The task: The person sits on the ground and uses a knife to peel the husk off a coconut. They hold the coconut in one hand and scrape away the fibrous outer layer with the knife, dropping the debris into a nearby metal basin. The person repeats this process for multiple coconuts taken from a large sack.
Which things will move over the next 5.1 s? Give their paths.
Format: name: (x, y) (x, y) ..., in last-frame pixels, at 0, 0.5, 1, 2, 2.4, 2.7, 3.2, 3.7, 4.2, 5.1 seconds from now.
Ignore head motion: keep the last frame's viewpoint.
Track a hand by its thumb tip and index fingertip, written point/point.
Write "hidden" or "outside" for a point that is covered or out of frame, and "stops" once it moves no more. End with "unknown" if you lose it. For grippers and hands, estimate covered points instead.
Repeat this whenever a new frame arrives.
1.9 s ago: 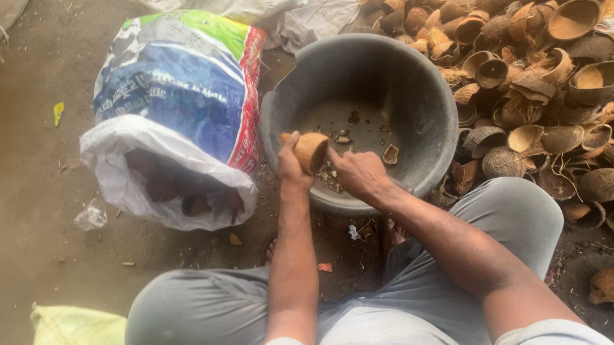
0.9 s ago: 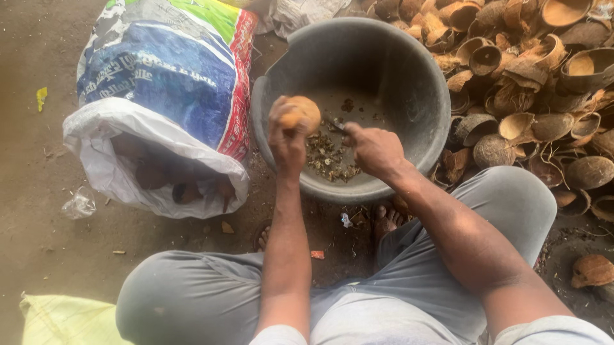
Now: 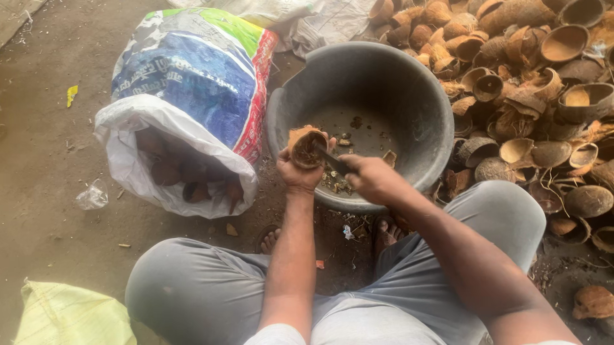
knife: (342, 166) (336, 161) (330, 170) (332, 178) (336, 176) (345, 162) (343, 162) (329, 177) (331, 171) (333, 169)
pointed orange-brown coconut shell: (308, 148) (311, 150) (308, 149) (312, 153) (315, 155) (324, 154) (312, 148) stops
left hand: (288, 143)/(305, 126) (293, 140)/(306, 124) (292, 145)/(301, 130) (293, 146)/(309, 134) (298, 146)/(317, 135) (307, 139)/(319, 131) (298, 140)/(302, 122) (297, 145)/(304, 128) (293, 143)/(303, 122) (305, 137)/(300, 131)
right hand: (353, 175)/(341, 160) (350, 167)/(343, 161) (344, 175)/(341, 174) (337, 180)/(333, 177) (337, 187)/(328, 177) (354, 168)/(349, 163) (352, 167)/(354, 167) (332, 182)/(334, 181) (338, 178)/(337, 175) (344, 173)/(339, 164)

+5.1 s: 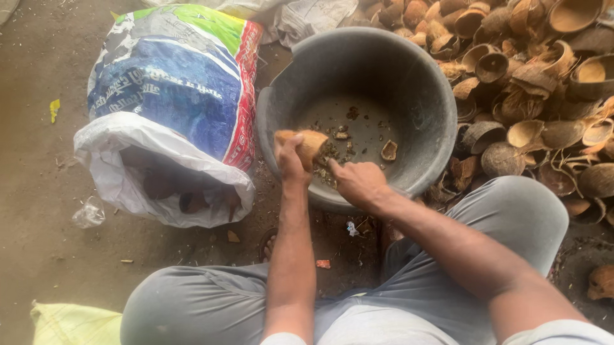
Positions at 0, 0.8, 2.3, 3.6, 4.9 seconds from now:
knife: (331, 168) (356, 182) (354, 188) (340, 142) (332, 167)
pointed orange-brown coconut shell: (304, 148) (296, 149) (295, 146) (290, 144) (308, 156)
left hand: (298, 137)/(293, 129) (287, 133)/(281, 144) (286, 129)/(290, 125) (270, 141)/(276, 134) (283, 135)/(301, 134)
right hand: (343, 172)/(337, 161) (337, 174)/(325, 154) (339, 176)/(340, 172) (346, 156)/(348, 155) (340, 173)/(341, 169)

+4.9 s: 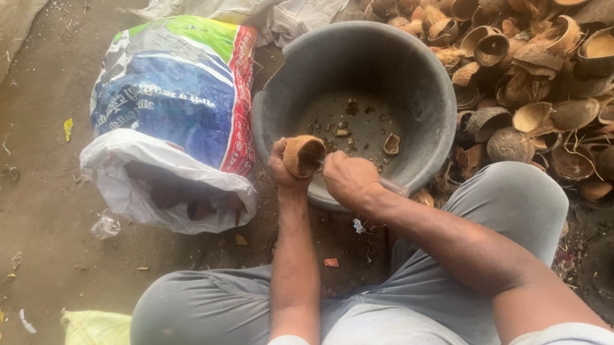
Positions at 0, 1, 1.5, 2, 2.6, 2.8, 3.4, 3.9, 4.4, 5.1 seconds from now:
knife: (328, 166) (341, 150) (364, 177) (357, 161) (347, 140) (345, 141) (320, 161) (335, 168) (356, 178) (347, 180)
pointed orange-brown coconut shell: (303, 156) (308, 142) (280, 137) hidden hidden hidden hidden hidden hidden hidden
fibrous brown coconut shell: (200, 209) (200, 209) (200, 209) (200, 209) (200, 209) (192, 196) (200, 206) (302, 178) (282, 174) (293, 168)
left hand: (277, 137)/(294, 135) (301, 135)/(301, 130) (256, 131)/(251, 127) (415, 72)/(388, 27) (165, 198)/(164, 197) (218, 192)/(206, 186) (239, 181)/(193, 196) (274, 192)/(288, 166) (272, 157)/(276, 137) (281, 145)/(292, 140)
right hand: (336, 171)/(337, 167) (350, 161)/(351, 155) (358, 173)/(352, 170) (352, 167)/(353, 168) (357, 152)/(353, 138) (353, 152)/(354, 140) (309, 170)/(314, 163) (319, 163)/(314, 158) (355, 177)/(341, 167) (367, 188)/(346, 170)

